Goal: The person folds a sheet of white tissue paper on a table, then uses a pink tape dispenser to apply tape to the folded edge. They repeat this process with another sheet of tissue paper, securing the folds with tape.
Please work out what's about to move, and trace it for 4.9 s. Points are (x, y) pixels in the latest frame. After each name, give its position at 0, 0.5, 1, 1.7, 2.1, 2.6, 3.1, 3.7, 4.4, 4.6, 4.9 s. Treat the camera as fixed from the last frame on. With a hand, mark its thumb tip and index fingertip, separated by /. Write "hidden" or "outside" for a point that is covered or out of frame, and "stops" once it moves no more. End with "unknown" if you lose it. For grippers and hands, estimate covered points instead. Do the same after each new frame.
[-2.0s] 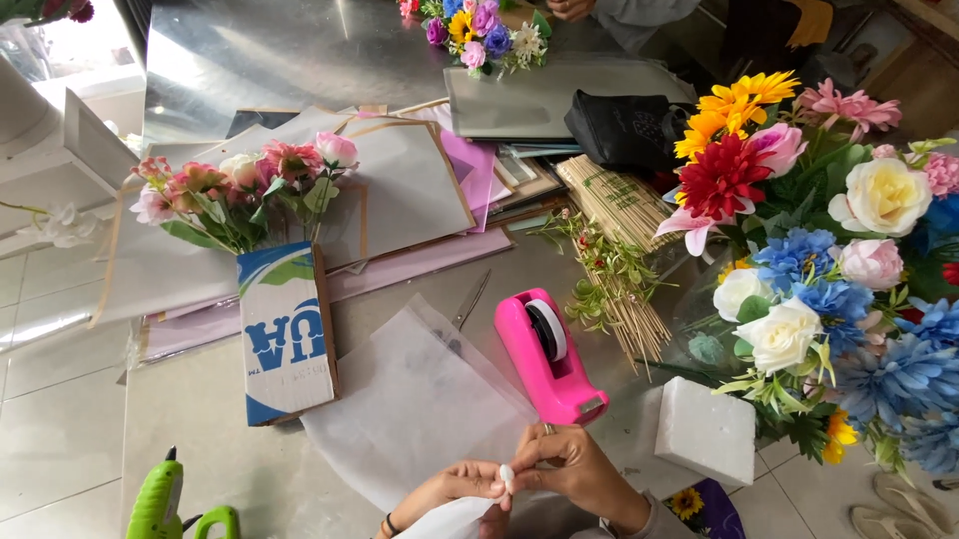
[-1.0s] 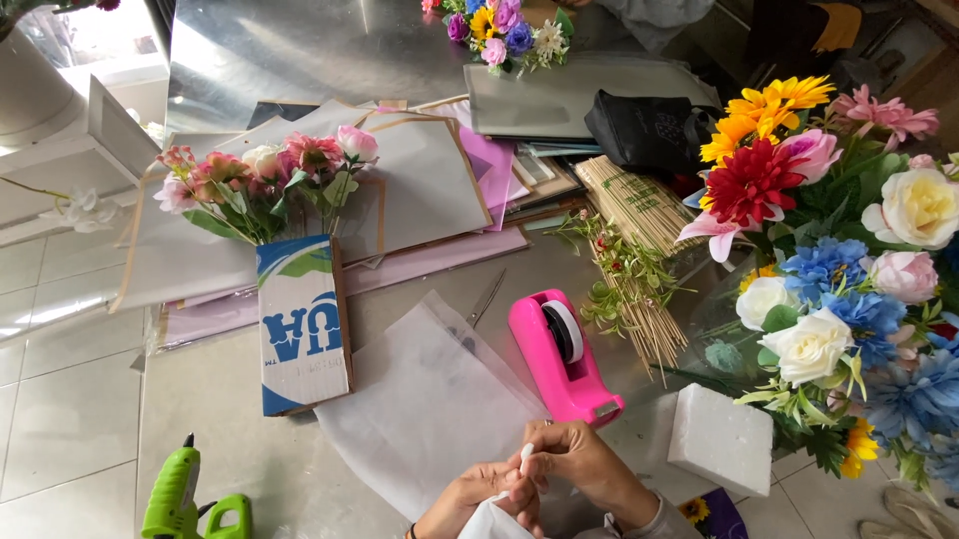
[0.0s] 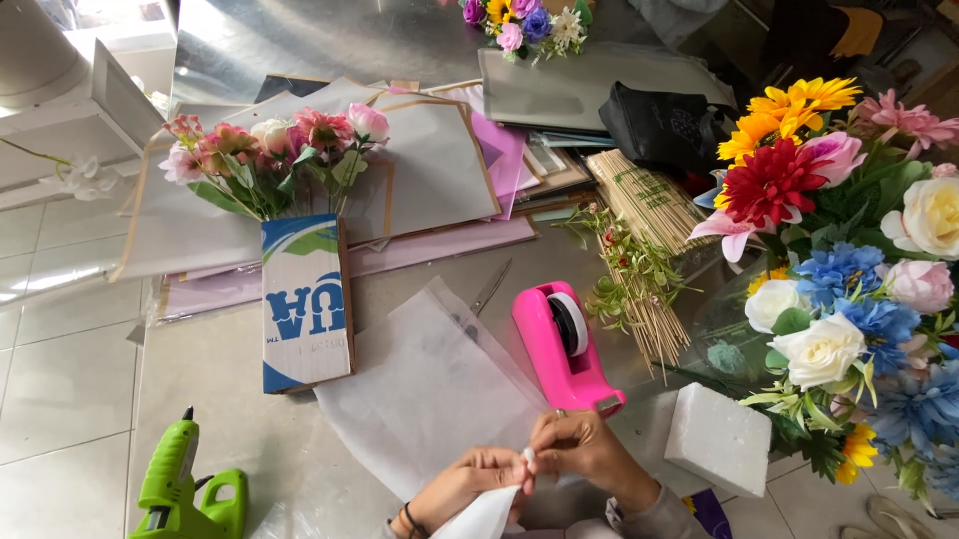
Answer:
white tissue paper cone: (482, 514) (491, 448) (531, 514) (509, 531) (546, 254) (519, 267) stops
white tissue paper sheet: (429, 386) (429, 386) (429, 386) (429, 386) (429, 386) (429, 386) (415, 404) (407, 415) (417, 413) stops
left hand: (526, 469)/(527, 489) (525, 441)/(512, 431) (531, 520)/(543, 524) (517, 487)/(519, 491) (482, 494)/(457, 443) (445, 500)/(443, 497) (412, 512)/(426, 478) (403, 488)/(402, 497) (393, 451)/(411, 450) (421, 482)/(438, 504) (455, 509)/(478, 501)
right hand: (529, 463)/(528, 460) (516, 426)/(535, 432) (545, 509)/(530, 492) (507, 473)/(525, 469) (612, 255)/(626, 253) (569, 312)/(564, 304) (466, 472)/(460, 469) (426, 510)/(418, 474) (465, 486)/(469, 478) (473, 450)/(478, 453) (448, 461)/(450, 464)

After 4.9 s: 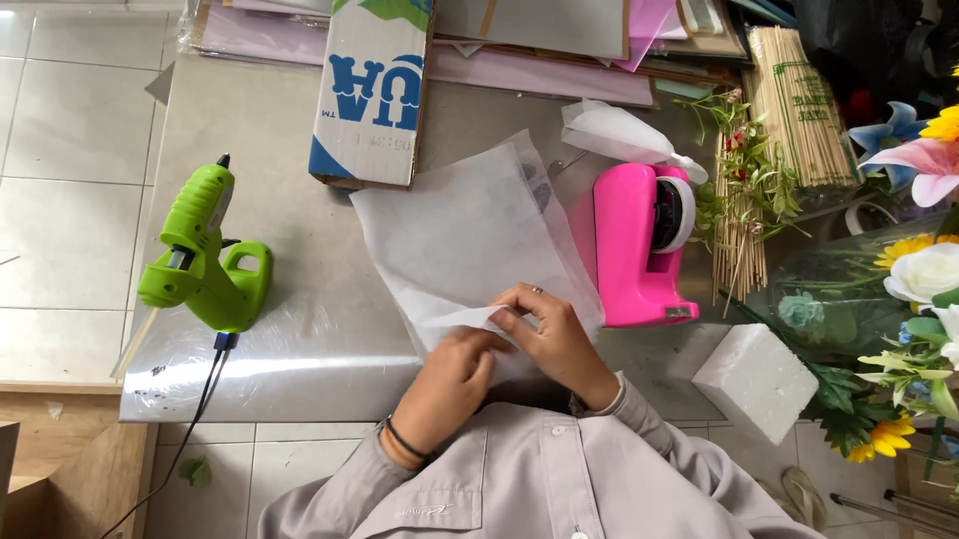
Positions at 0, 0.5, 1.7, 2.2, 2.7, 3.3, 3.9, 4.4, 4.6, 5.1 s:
white tissue paper sheet: (470, 247) (580, 261) (464, 289) (472, 292) (472, 293) (472, 279) (468, 294) (476, 290) (478, 289) (503, 313)
left hand: (486, 357)/(509, 357) (439, 295)/(445, 313) (424, 297)/(380, 293) (417, 309)/(369, 296) (417, 302)/(382, 305) (437, 302)/(382, 286) (443, 318)/(390, 297) (458, 325)/(415, 311) (461, 327)/(424, 310) (559, 353)/(536, 357)
right hand: (497, 310)/(495, 314) (712, 319)/(695, 309) (540, 283)/(543, 295) (556, 234)/(566, 194) (527, 277)/(547, 281) (530, 227)/(548, 226) (488, 347)/(468, 363) (492, 336)/(479, 365) (489, 339)/(478, 366) (514, 375)/(534, 394)

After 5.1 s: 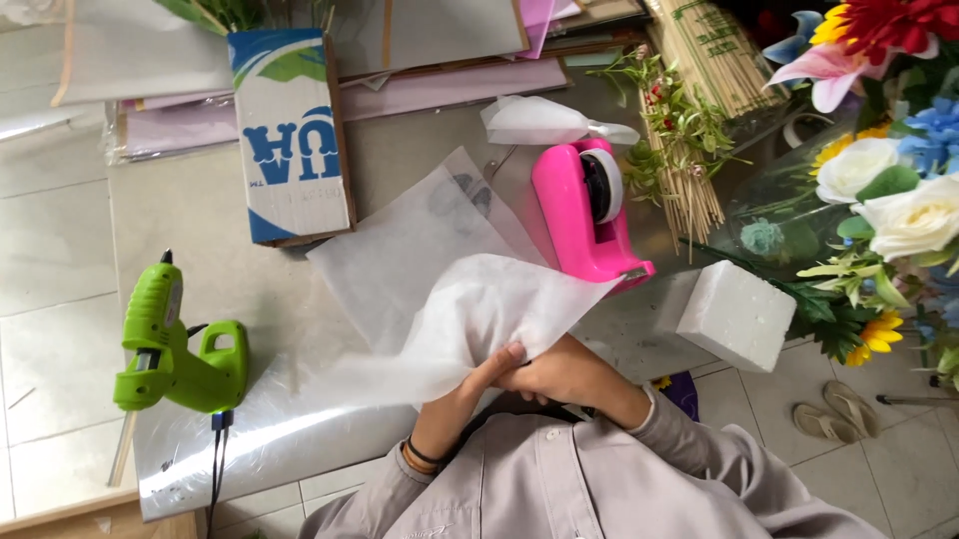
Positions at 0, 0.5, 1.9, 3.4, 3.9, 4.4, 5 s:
white tissue paper sheet: (472, 322) (457, 320) (480, 305) (529, 372) (584, 263) (530, 372) (511, 389)
left hand: (525, 348)/(507, 357) (538, 332)/(508, 292) (536, 333)/(518, 308) (596, 320)/(589, 324) (469, 236)/(464, 239) (594, 323)/(591, 311) (525, 334)/(521, 342)
right hand: (494, 379)/(517, 392) (554, 329)/(558, 302) (544, 329)/(548, 323) (600, 320)/(600, 311) (664, 246)/(670, 241) (593, 317)/(599, 299) (619, 239)/(618, 258)

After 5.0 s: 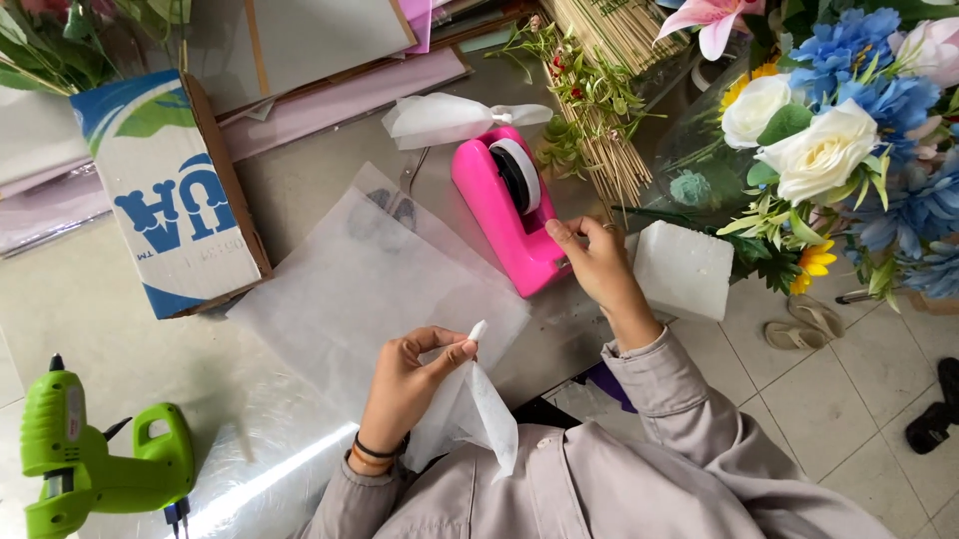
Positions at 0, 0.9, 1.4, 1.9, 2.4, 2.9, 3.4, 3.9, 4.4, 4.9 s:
white tissue paper sheet: (472, 404) (490, 380) (488, 372) (484, 364) (490, 412) (493, 395) (435, 396) (504, 383) (482, 430) (488, 383)
left hand: (474, 345)/(474, 353) (487, 327)/(487, 336) (502, 338)/(490, 339) (500, 324)/(495, 328) (527, 360)/(522, 369) (516, 327)/(511, 332) (512, 352)/(530, 361) (521, 319)/(515, 317) (531, 357)/(530, 378) (524, 327)/(516, 326)
right hand: (552, 224)/(558, 241) (526, 330)/(534, 340) (505, 327)/(513, 334) (513, 321)/(510, 285) (527, 355)/(524, 348) (524, 326)/(523, 317) (533, 345)/(524, 334) (520, 314)/(534, 315) (534, 347)/(523, 336) (522, 318)/(523, 312)

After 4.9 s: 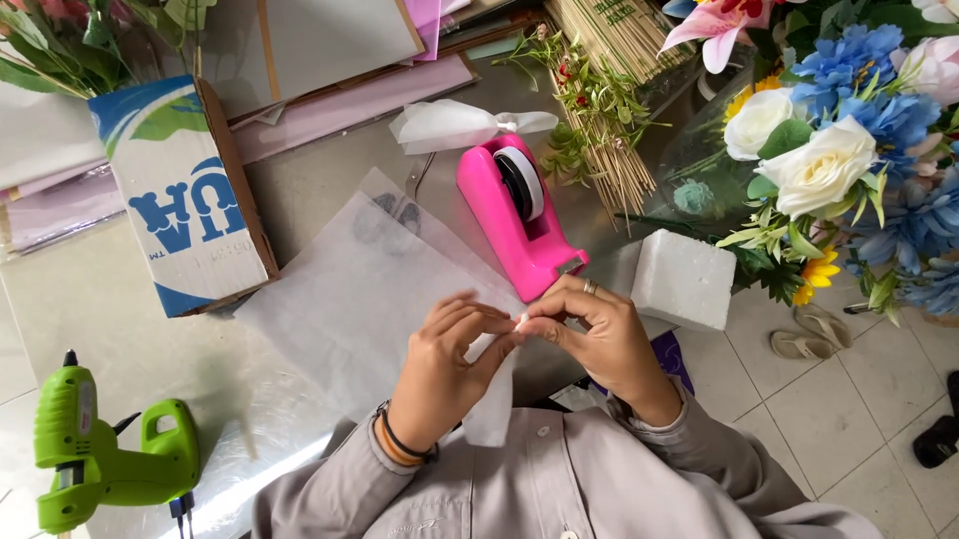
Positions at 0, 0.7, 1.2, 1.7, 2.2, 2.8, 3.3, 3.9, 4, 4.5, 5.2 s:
white tissue paper sheet: (487, 389) (504, 394) (526, 387) (513, 386) (512, 357) (536, 89) stops
white tissue paper sheet: (375, 292) (375, 292) (375, 292) (375, 292) (375, 292) (375, 292) (379, 305) (382, 310) (391, 332) (412, 343) (413, 290)
left hand: (524, 335)/(516, 333) (537, 343)/(525, 332) (540, 337)/(542, 340) (535, 345)/(544, 342) (490, 338)/(492, 312) (459, 424)/(435, 397) (434, 401)/(426, 398) (411, 431)/(365, 365) (417, 433)/(354, 365) (322, 380)/(380, 365) (336, 312)/(365, 342)
right hand: (522, 325)/(522, 319) (526, 325)/(540, 327) (538, 330)/(542, 325) (544, 330)/(563, 326) (537, 308)/(537, 297) (584, 143)/(593, 122) (434, 397)/(422, 386) (441, 360)/(442, 355) (448, 332)/(448, 327) (468, 383)/(470, 372) (480, 262)/(481, 273)

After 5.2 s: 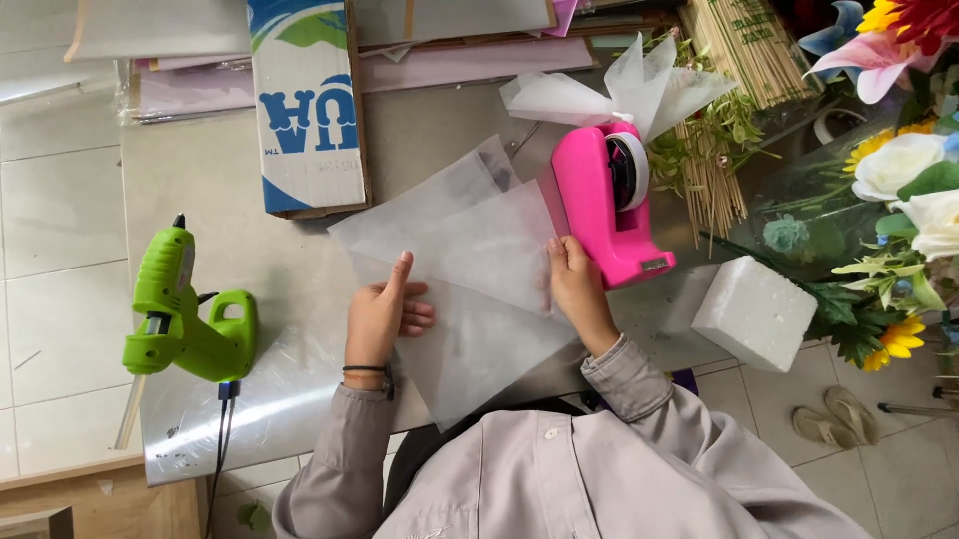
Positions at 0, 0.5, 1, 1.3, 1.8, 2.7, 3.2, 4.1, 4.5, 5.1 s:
white tissue paper sheet: (479, 255) (480, 240) (469, 247) (465, 260) (581, 208) (482, 287) (439, 305) (453, 309) (453, 302) (454, 300)
white tissue paper sheet: (472, 337) (472, 337) (475, 313) (488, 298) (488, 196) (533, 274) stops
left hand: (411, 252)/(424, 291) (426, 241)/(425, 263) (430, 263)/(433, 281) (428, 286)/(440, 305) (340, 291)/(403, 291) (488, 309)/(478, 322) (492, 312)/(458, 294) (532, 341)/(500, 304) (537, 338)/(511, 311) (505, 306)/(498, 284)
right hand: (551, 244)/(548, 256) (562, 234)/(562, 240) (526, 270)/(539, 291) (483, 291)/(470, 317) (551, 266)/(551, 306) (492, 322)/(496, 352) (519, 347)/(528, 345) (532, 334)/(531, 325) (527, 346)/(525, 329) (533, 317)/(531, 316)

